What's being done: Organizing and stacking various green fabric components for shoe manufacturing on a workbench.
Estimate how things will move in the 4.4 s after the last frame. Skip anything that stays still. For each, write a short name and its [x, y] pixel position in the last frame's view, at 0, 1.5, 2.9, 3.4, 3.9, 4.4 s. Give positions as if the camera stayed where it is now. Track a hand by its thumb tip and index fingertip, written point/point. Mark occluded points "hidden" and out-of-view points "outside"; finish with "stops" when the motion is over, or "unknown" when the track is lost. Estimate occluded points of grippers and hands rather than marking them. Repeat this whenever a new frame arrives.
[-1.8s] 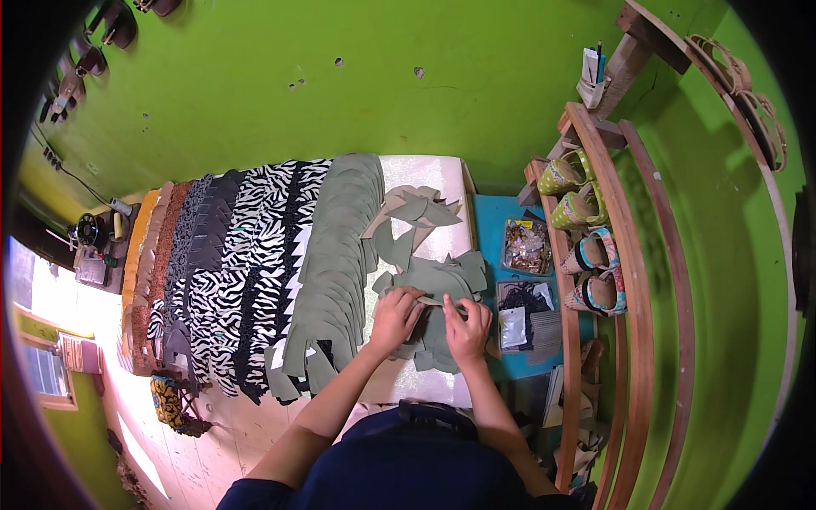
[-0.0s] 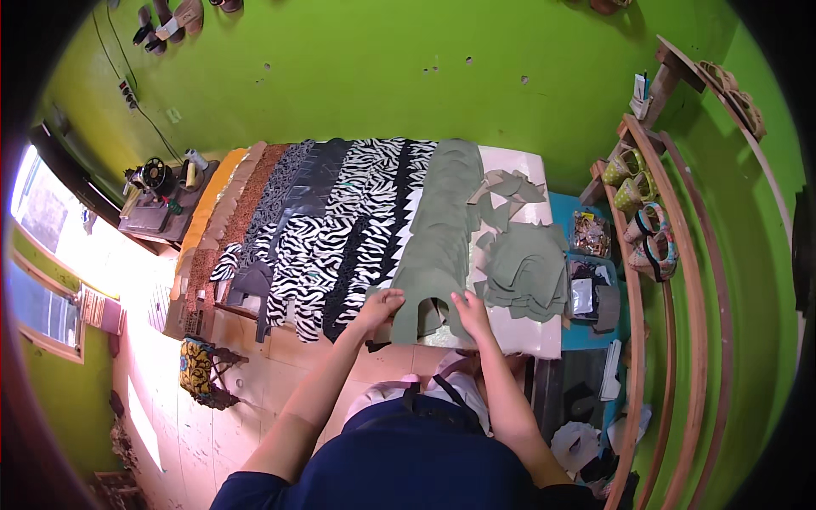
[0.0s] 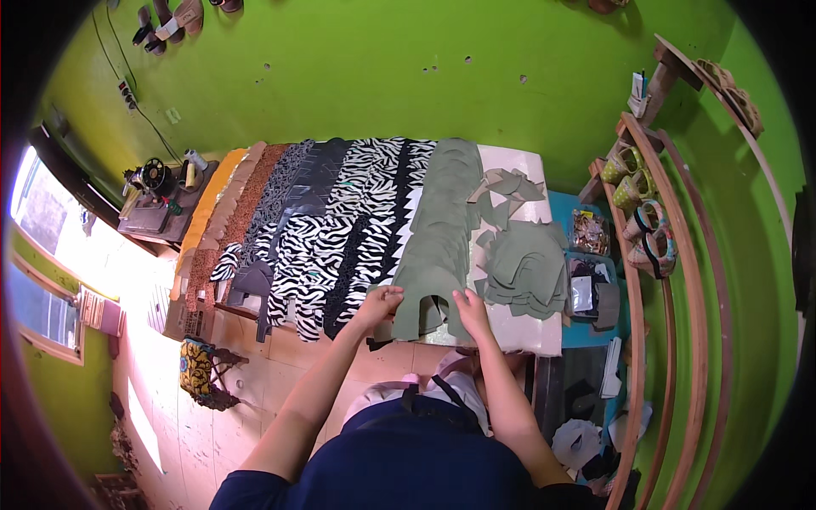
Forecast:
green U-shaped fabric piece: [427, 283] [428, 282] [404, 294] [404, 294] [404, 294] hidden
green curved fabric piece: hidden hidden [495, 220] [497, 218] [493, 220] [425, 286]
left hand: [403, 296]/[404, 290] [407, 293]/[401, 289] [491, 235]/[487, 230] [492, 233]/[485, 229] [482, 228]/[479, 224] [415, 287]/[408, 292]
right hand: [451, 292]/[456, 290] [451, 293]/[457, 288] [498, 230]/[506, 222] [499, 225]/[503, 222] [495, 223]/[495, 224] [436, 289]/[444, 290]

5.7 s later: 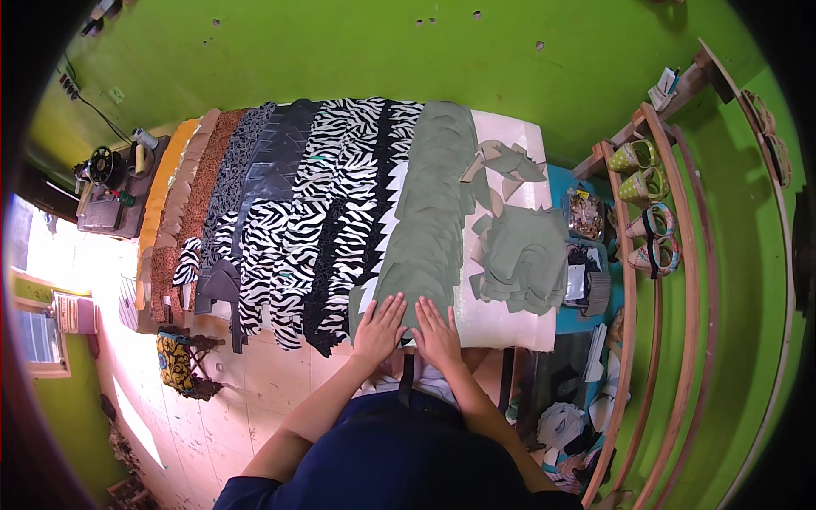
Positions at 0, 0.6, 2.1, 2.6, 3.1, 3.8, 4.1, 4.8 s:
bunch of green and beige fabric scraps: [507, 163] [507, 163] [497, 165] [489, 168] [500, 204] [500, 173] [492, 167] [443, 174]
left hand: [405, 329]/[404, 302] [404, 319]/[402, 300] [495, 177]/[489, 155] [472, 178]/[458, 155] [473, 200]/[457, 174] [466, 173]/[459, 172] [475, 161]/[480, 166] [451, 178]/[441, 172]
right hand: [415, 329]/[420, 302] [422, 323]/[432, 299] [497, 183]/[493, 145] [497, 175]/[497, 164] [512, 206]/[505, 195] [509, 174]/[499, 170] [492, 160]/[481, 159] [484, 207]/[484, 196]

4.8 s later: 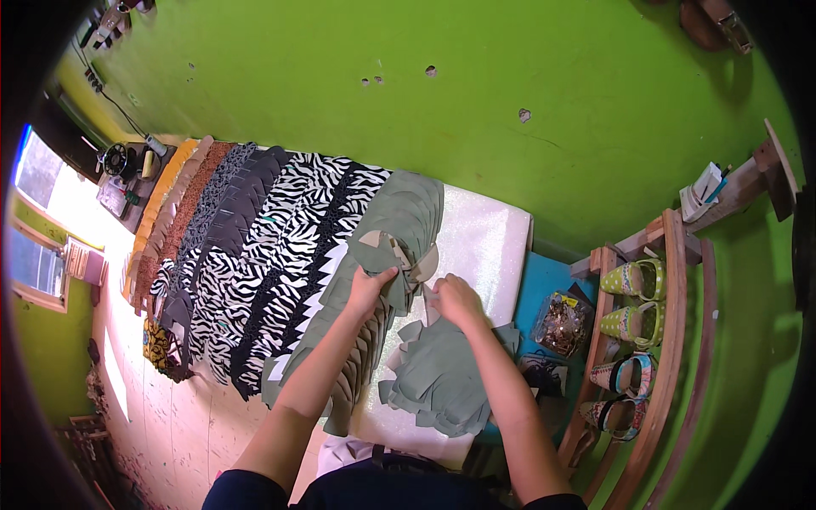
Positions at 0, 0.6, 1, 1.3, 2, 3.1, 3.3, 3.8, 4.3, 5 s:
bunch of green and beige fabric scraps: [384, 264] [371, 270] [370, 277] [378, 271] [381, 298] [386, 425] [393, 420] [386, 432] [391, 426] [391, 426]
green U-shaped fabric piece: hidden hidden hidden hidden hidden [454, 388] [454, 388] [454, 388] [454, 388] [449, 366]
small beige fabric scrap: [431, 306] [428, 267] [423, 269] [434, 269] [396, 290] hidden hidden hidden hidden hidden
left hand: [394, 269]/[389, 257] [384, 278]/[379, 268] [385, 286]/[379, 274] [393, 281]/[387, 268] [387, 292]/[393, 289] [389, 421]/[400, 398] [391, 411]/[404, 390] [387, 422]/[395, 398] [417, 381]/[419, 368] [437, 371]/[433, 350]
right hand: [433, 302]/[439, 289] [431, 272]/[431, 257] [420, 265]/[443, 258] [430, 261]/[446, 258] [389, 309]/[398, 262] [430, 391]/[435, 378] [428, 395]/[431, 383] [395, 419]/[400, 402] [477, 377]/[490, 367] [464, 372]/[468, 365]

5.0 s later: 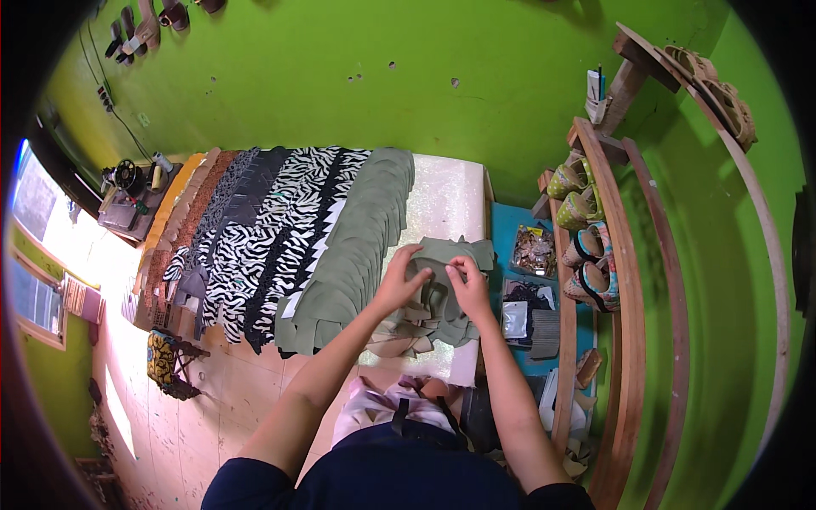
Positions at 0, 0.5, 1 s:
green U-shaped fabric piece: [436, 259] [414, 256] [426, 193]
left hand: [428, 268]/[421, 254] [395, 251]/[402, 261] [409, 201]/[404, 193]
right hand: [450, 267]/[453, 264] [434, 260]/[431, 264] [447, 199]/[448, 197]

